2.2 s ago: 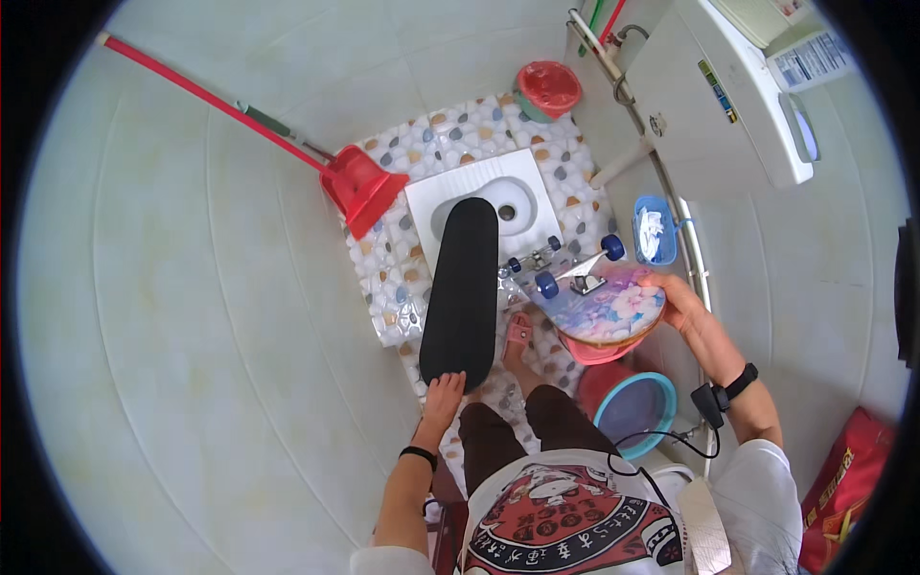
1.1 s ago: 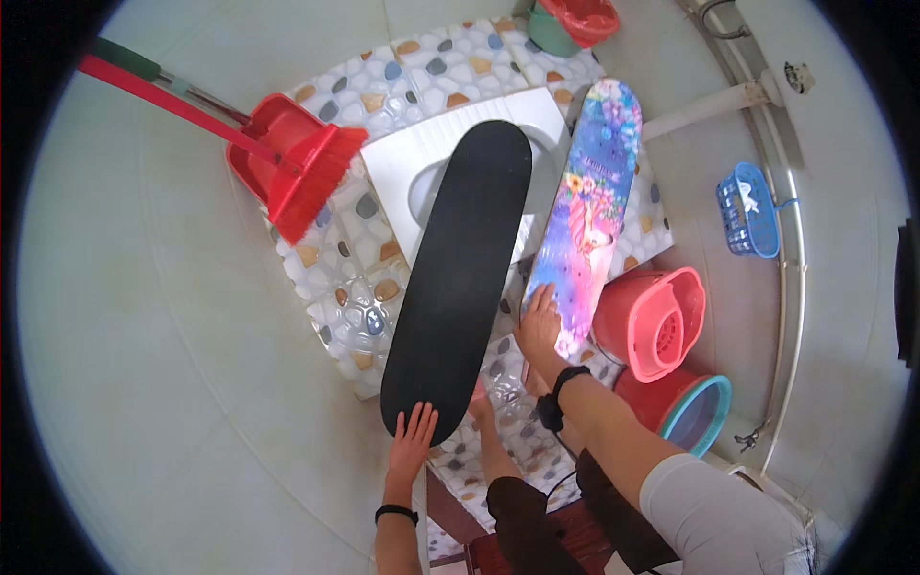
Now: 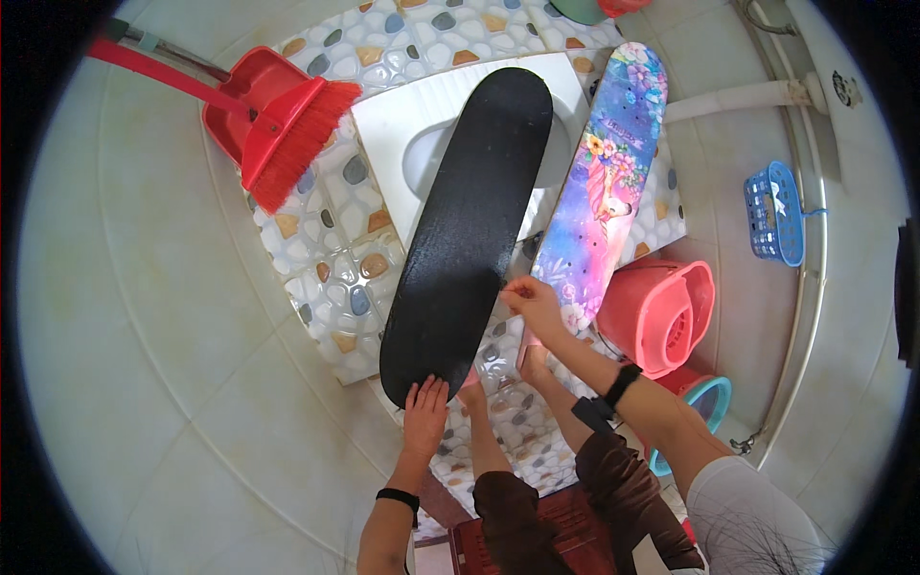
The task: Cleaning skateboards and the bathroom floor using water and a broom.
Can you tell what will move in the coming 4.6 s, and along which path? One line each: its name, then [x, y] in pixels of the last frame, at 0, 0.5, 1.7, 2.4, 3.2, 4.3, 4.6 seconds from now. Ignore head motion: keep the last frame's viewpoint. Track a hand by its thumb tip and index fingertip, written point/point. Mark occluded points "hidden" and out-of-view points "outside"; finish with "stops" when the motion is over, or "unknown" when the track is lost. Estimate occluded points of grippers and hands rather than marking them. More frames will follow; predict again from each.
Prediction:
red plastic water ladle: hidden hidden hidden hidden [697, 545] [706, 475] [702, 449]
left hand: [444, 408]/[445, 383] [458, 330]/[441, 310] [428, 396]/[421, 403] [404, 436]/[402, 440] [432, 422]/[414, 436] [445, 499]/[432, 503] [387, 526]/[374, 530]
right hand: [504, 295]/[506, 283] [473, 245]/[477, 227] [459, 383]/[468, 395] [593, 402]/[592, 407] [645, 572]/[640, 573] [673, 488]/[670, 490] [678, 465]/[677, 467]

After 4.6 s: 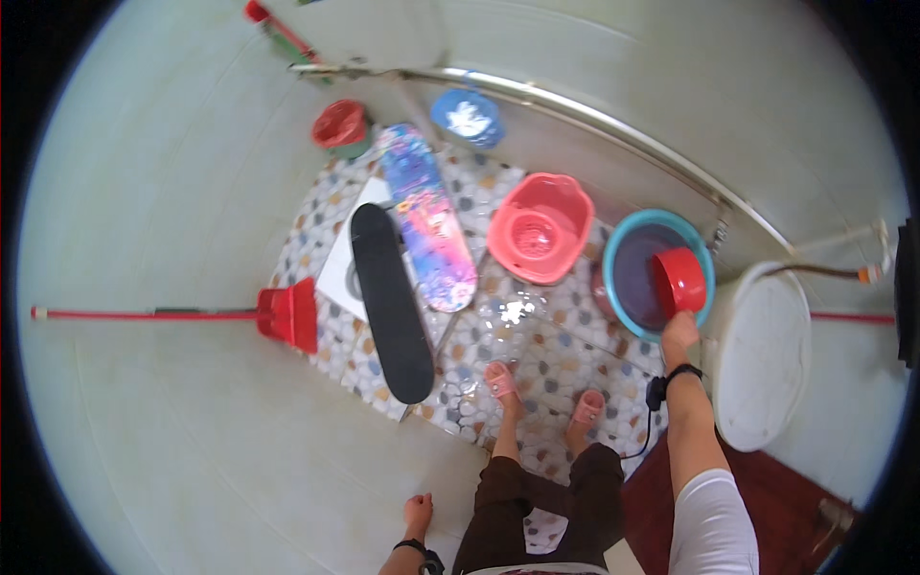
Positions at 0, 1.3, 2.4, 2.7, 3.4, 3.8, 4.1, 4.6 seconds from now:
black skateboard: [388, 303] [388, 303] [362, 335] [361, 343] [342, 359] [335, 342] [353, 347] [357, 323]
red plastic water ladle: [678, 282] [400, 384] [336, 262] [322, 254] [198, 344] [185, 320] [227, 306] [254, 288]
left hand: [431, 491]/[428, 501] [423, 396]/[418, 396] [380, 420]/[385, 419] [379, 421]/[384, 420] [340, 359]/[345, 362] [329, 339]/[334, 340] [358, 373]/[362, 373] [378, 386]/[381, 386]
right hand: [683, 316]/[686, 318] [481, 401]/[482, 400] [403, 282]/[414, 272] [397, 268]/[407, 270] [300, 341]/[309, 317] [276, 311]/[286, 290] [310, 287]/[329, 272] [359, 307]/[367, 281]

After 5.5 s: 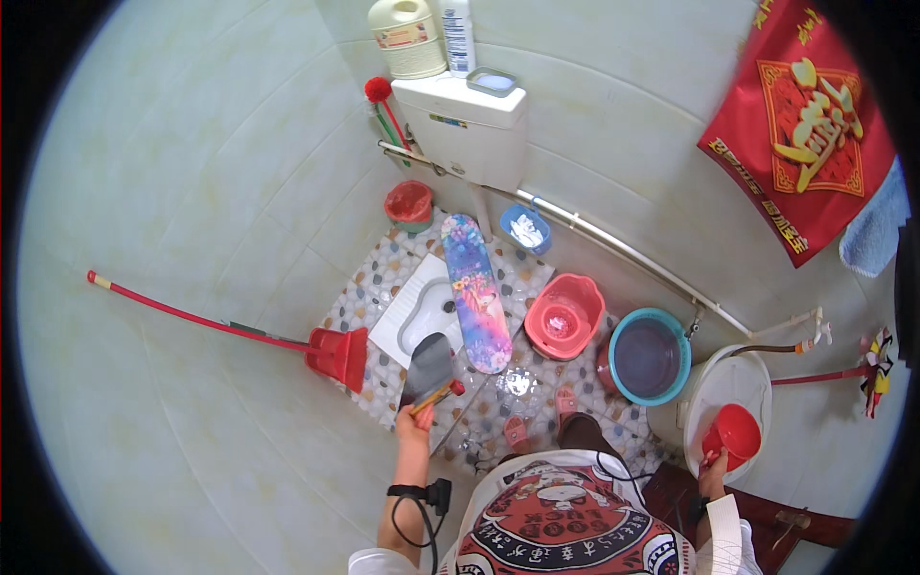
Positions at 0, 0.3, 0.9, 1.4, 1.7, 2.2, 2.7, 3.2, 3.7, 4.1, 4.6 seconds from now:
black skateboard: [428, 371] [431, 387] [439, 406] [421, 427] [409, 442] [428, 456] [472, 451] [487, 449] [501, 490] [508, 496] [515, 499]
colorful floral skateboard: [476, 293] [476, 293] [476, 293] [476, 293] [476, 293] [476, 293] [466, 296] [460, 289] [453, 293] [474, 323] [433, 369]
red plastic water ladle: [733, 434] [736, 420] [745, 390] [745, 390] [745, 390] hidden hidden hidden hidden hidden hidden
left hand: [409, 407]/[416, 406] [384, 425]/[395, 426] [404, 457]/[408, 458] [383, 474]/[387, 479] [364, 493]/[370, 498] [438, 536]/[444, 537] [470, 516]/[473, 523] [501, 522]/[507, 529] [524, 537]/[522, 544] [534, 528]/[535, 535] [538, 516]/[539, 521]
right hand: [726, 445]/[718, 452] [728, 427]/[718, 426] [721, 414]/[716, 420] [689, 362]/[695, 364] [598, 354]/[596, 350] [570, 353]/[574, 356] [516, 364]/[524, 366] [506, 357]/[505, 358] [492, 308]/[495, 307] [475, 257]/[480, 252] [420, 343]/[418, 333]

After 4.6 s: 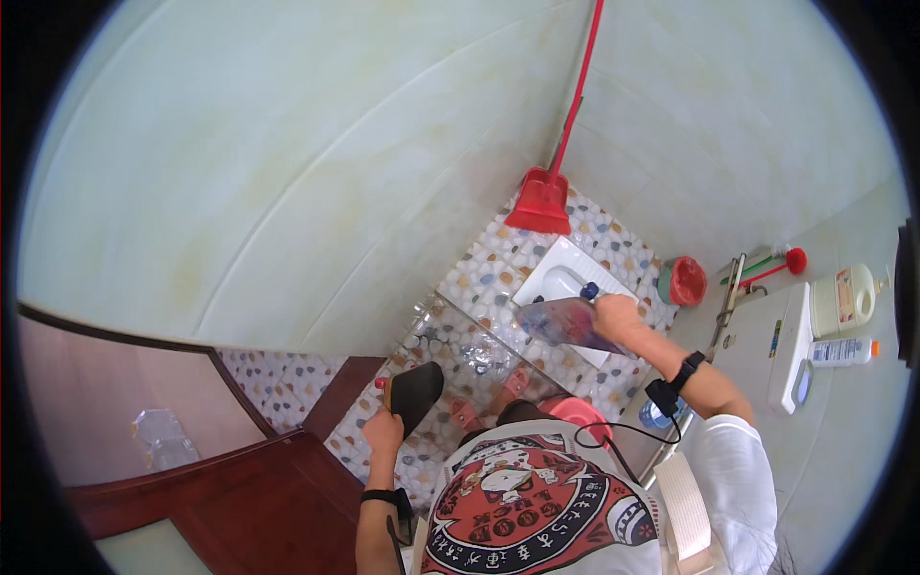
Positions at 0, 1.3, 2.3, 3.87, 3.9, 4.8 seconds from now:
black skateboard: [414, 394] [420, 381] [420, 358] [402, 335] stops
colorful floral skateboard: [566, 322] [532, 304] [493, 265] [459, 245] stops
left hand: [393, 415]/[386, 415] [407, 395]/[407, 392] [391, 359]/[388, 353] [381, 366]/[375, 364] [381, 384]/[378, 383] [404, 505]/[408, 505]
right hand: [599, 314]/[607, 312] [550, 297]/[546, 295] [478, 239]/[479, 239] [453, 269]/[438, 254] [465, 281]/[451, 267] [431, 363]/[433, 358]

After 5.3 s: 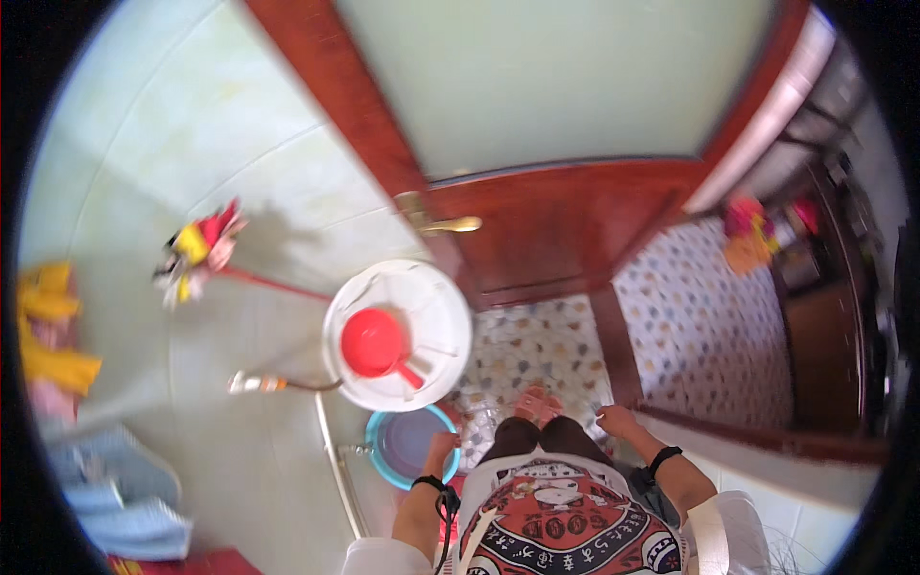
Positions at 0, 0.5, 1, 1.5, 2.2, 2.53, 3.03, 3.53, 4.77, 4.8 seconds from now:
red plastic water ladle: [374, 342] [376, 346] [368, 431] [403, 441] [460, 429] [561, 350] [588, 314] [610, 323] [436, 446] [425, 448]
left hand: [457, 435]/[461, 439] [484, 517]/[491, 518] [475, 507]/[484, 509] [493, 533]/[502, 533] [451, 505]/[460, 509] [456, 481]/[462, 485] [473, 476]/[480, 482] [476, 466]/[481, 474] [487, 519]/[489, 521] [487, 519]/[493, 522]
right hand: [598, 421]/[599, 415] [423, 375]/[434, 374] [446, 452]/[456, 458] [443, 459]/[441, 450] [515, 453]/[512, 461] [571, 391]/[577, 395] [584, 341]/[584, 345] [616, 362]/[616, 365] [466, 467]/[474, 469] [457, 465]/[463, 466]

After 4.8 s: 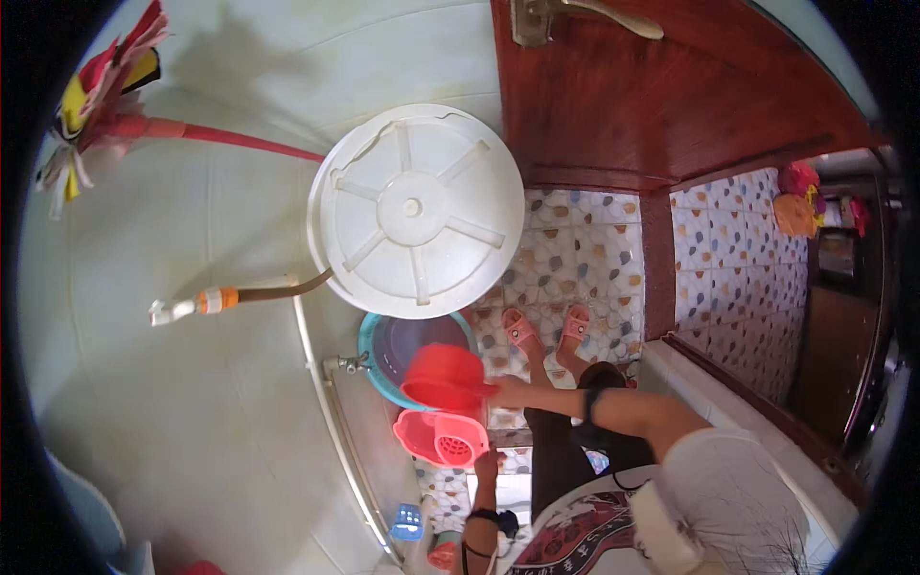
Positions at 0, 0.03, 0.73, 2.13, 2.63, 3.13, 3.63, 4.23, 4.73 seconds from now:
red plastic water ladle: [444, 378] [428, 378] [416, 377] [578, 240] [582, 291] [598, 252] [578, 250] [564, 239] [533, 247]
left hand: [488, 457]/[490, 459] [489, 458]/[495, 461] [479, 453]/[488, 454] [552, 343]/[555, 351] [584, 309]/[574, 317] [596, 289]/[593, 286] [643, 331]/[641, 331] [635, 328]/[631, 331] [647, 328]/[645, 330]
right hand: [479, 404]/[488, 407] [466, 399]/[473, 400] [456, 387]/[466, 387] [656, 201]/[643, 211] [651, 243]/[635, 246] [639, 217]/[634, 223] [611, 235]/[609, 232] [599, 212]/[598, 219] [554, 226]/[558, 231]

